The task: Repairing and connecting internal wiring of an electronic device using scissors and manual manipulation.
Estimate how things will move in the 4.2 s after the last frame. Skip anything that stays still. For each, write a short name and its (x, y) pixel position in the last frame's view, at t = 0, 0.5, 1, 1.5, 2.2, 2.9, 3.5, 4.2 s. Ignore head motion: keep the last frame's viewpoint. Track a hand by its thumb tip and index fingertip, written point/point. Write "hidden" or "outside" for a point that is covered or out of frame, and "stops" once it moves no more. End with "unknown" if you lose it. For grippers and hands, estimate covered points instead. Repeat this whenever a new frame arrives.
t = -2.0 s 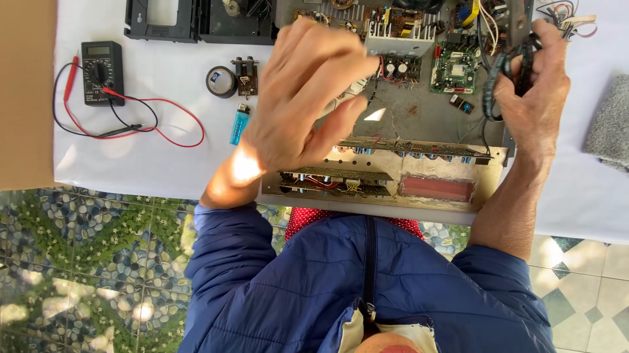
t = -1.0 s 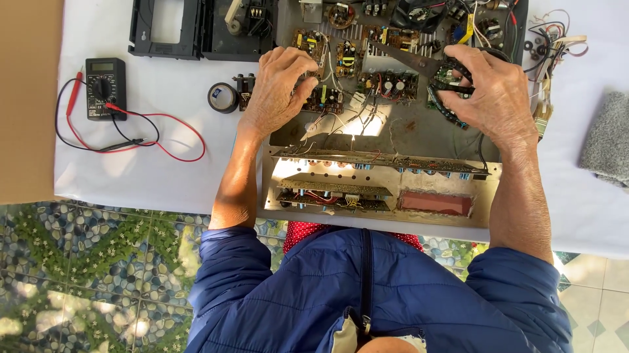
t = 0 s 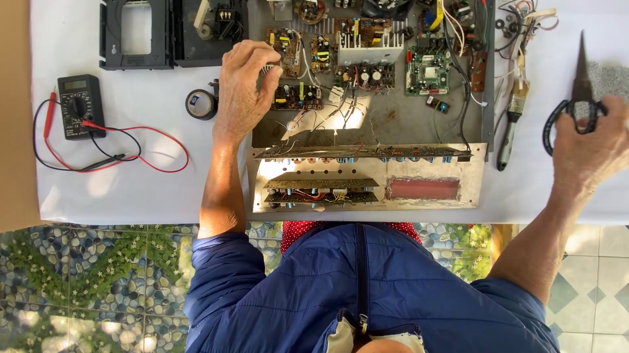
black-handled scissors: (582, 98) (544, 120) (540, 123) (543, 120) (543, 118) (534, 117) stops
left hand: (279, 65)/(279, 60) (268, 63)/(270, 59) (264, 62)/(265, 61) (240, 49)/(244, 44) unknown
right hand: (573, 117)/(600, 99) (529, 139)/(562, 126) (529, 143)/(549, 133) (533, 139)/(547, 135) (533, 140)/(540, 138) (469, 112)/(465, 123) (357, 111)/(373, 104) (371, 88)/(368, 92)

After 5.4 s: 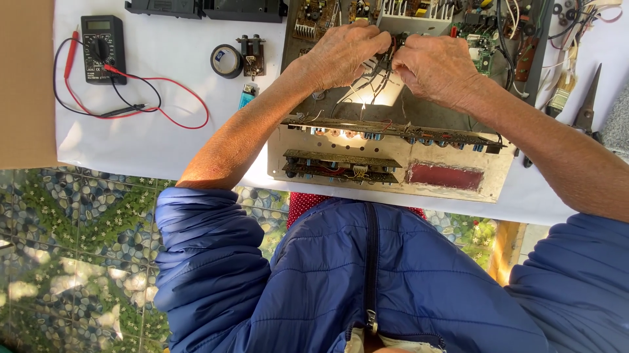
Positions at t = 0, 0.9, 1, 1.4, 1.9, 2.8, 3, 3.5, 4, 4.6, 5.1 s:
clear-handled tester screwdriver: hidden hidden hidden hidden hidden hidden hidden hidden hidden (551, 121) (563, 118)
thin wire bundle with white connector: (378, 69) (376, 68) (376, 67) (376, 70) (381, 70) (379, 71) (379, 71) (377, 70) (378, 69) (373, 64) (373, 56)
left hand: (364, 69)/(381, 45) (362, 66)/(379, 50) (363, 70)/(378, 49) (366, 70)/(379, 53) (365, 70)/(380, 53) (370, 70)/(383, 53) (370, 69)/(382, 53) (366, 74)/(379, 54) (367, 74)/(378, 53) (362, 68)/(374, 53) (371, 35)/(372, 41)
right hand: (397, 68)/(402, 68) (402, 54)/(404, 65) (402, 57)/(404, 63) (497, 37)/(485, 54) (622, 114)/(602, 118) (542, 129)/(541, 134) (539, 127)/(539, 130) (541, 137)/(538, 126) (540, 139)/(538, 129) (552, 132)/(547, 126) (569, 146)/(575, 131)

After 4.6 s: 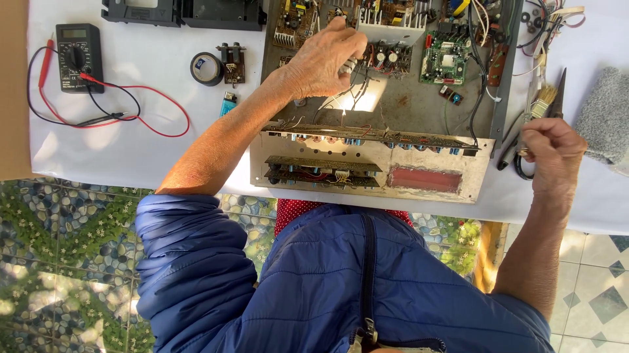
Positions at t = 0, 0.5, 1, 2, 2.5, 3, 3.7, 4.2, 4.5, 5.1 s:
clear-handled tester screwdriver: (526, 123) (536, 119) (507, 73) (410, 68) (433, 68) (403, 56) (390, 59) (412, 42) (401, 44) (370, 53)
thin wire bundle with white connector: (354, 70) (353, 61) (357, 67) (364, 77) (359, 81) stops
left hand: (343, 73)/(355, 58) (351, 41)/(352, 47) (353, 35)/(340, 50) (343, 83)/(357, 79) (331, 89)/(349, 80) (326, 83)/(347, 82) (318, 83)/(348, 77) (325, 81)/(349, 76) (326, 78)/(348, 77) (321, 78)/(347, 78)
right hand: (527, 133)/(523, 127) (543, 146)/(548, 132) (510, 103)/(519, 89) (404, 77)/(404, 67) (426, 74)/(427, 65) (414, 48)/(406, 47) (409, 37)/(396, 47) (432, 23)/(416, 31) (416, 29)/(407, 34) (360, 50)/(363, 48)

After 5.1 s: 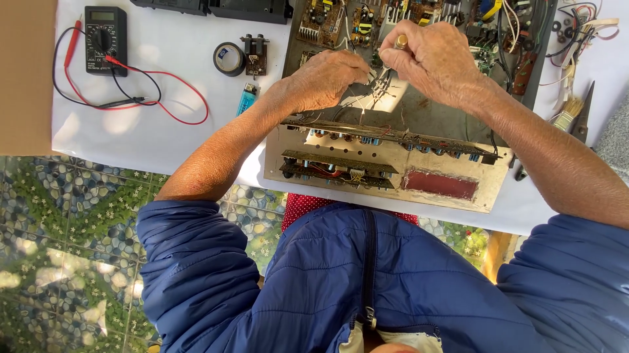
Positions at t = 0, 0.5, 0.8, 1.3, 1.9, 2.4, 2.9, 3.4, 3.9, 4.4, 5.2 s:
clear-handled tester screwdriver: (395, 54) (428, 49) (437, 80) (418, 97) (412, 96) (416, 91) (413, 81) (409, 84) (412, 97) (421, 95) (426, 87)
left hand: (342, 76)/(368, 78) (353, 79)/(366, 81) (356, 86)/(354, 89) (352, 112)/(349, 107) (360, 71)/(372, 67) (363, 65)/(364, 77) (350, 62)/(367, 74) (371, 68)/(355, 82) (354, 78)/(365, 75) (364, 80)/(375, 58) (367, 77)/(377, 67)
right hand: (386, 50)/(389, 49) (437, 26)/(432, 38) (450, 69)/(443, 73) (427, 110)/(429, 102) (418, 106)/(422, 113) (422, 102)/(424, 109) (422, 93)/(425, 93) (430, 91)/(436, 85) (432, 111)/(451, 106) (441, 108)/(456, 101) (443, 98)/(447, 87)

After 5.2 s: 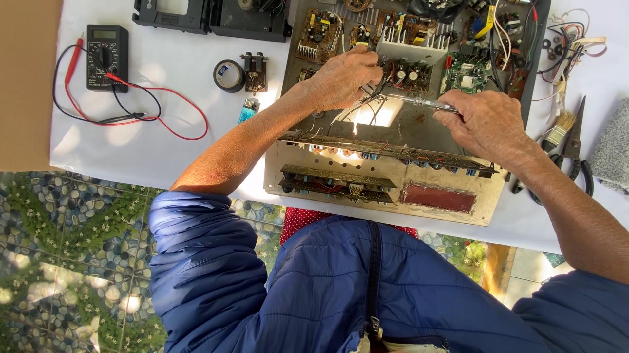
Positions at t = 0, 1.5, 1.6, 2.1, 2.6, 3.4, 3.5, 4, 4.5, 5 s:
clear-handled tester screwdriver: (423, 102) (508, 111) (523, 119) (583, 131) (553, 140) hidden hidden hidden hidden hidden
left hand: (364, 93)/(374, 83) (383, 99)/(375, 99) (386, 104)/(374, 101) (384, 126)/(382, 110) (372, 108)/(375, 95) (352, 91)/(365, 85) (353, 94)/(365, 84) (352, 90)/(361, 86) (347, 93)/(363, 82) (349, 92)/(359, 88)
right hand: (440, 114)/(443, 102) (517, 133)/(506, 125) (529, 139)/(519, 133) (576, 152)/(567, 149) (546, 154)/(560, 144) (479, 106)/(474, 102) (428, 98)/(427, 98) (384, 99)/(387, 103) (383, 98)/(385, 99) (387, 106)/(385, 103)

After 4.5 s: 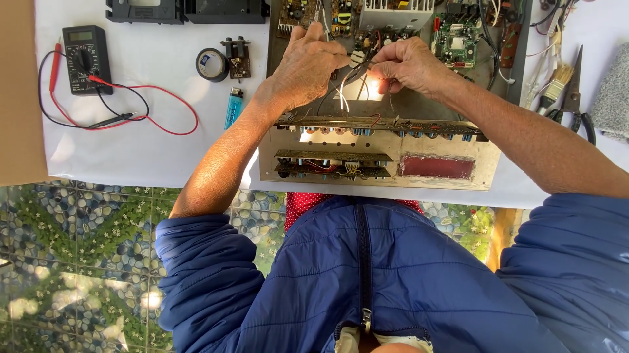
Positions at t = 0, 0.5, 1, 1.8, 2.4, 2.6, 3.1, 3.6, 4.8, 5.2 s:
left hand: (333, 70)/(347, 57) (334, 69)/(344, 64) (331, 73)/(336, 71) (322, 77)/(332, 71) (321, 78)/(333, 72) (325, 80)/(339, 68) (326, 80)/(339, 69) (327, 81)/(342, 65) stops
right hand: (370, 72)/(372, 72) (375, 79)/(372, 77) (376, 78)/(375, 81) (372, 81)/(376, 83) (374, 76)/(374, 76) (380, 68)/(380, 70) (388, 62)/(399, 63) (376, 87)/(378, 90) (375, 78)/(366, 75) (365, 79)/(368, 76)

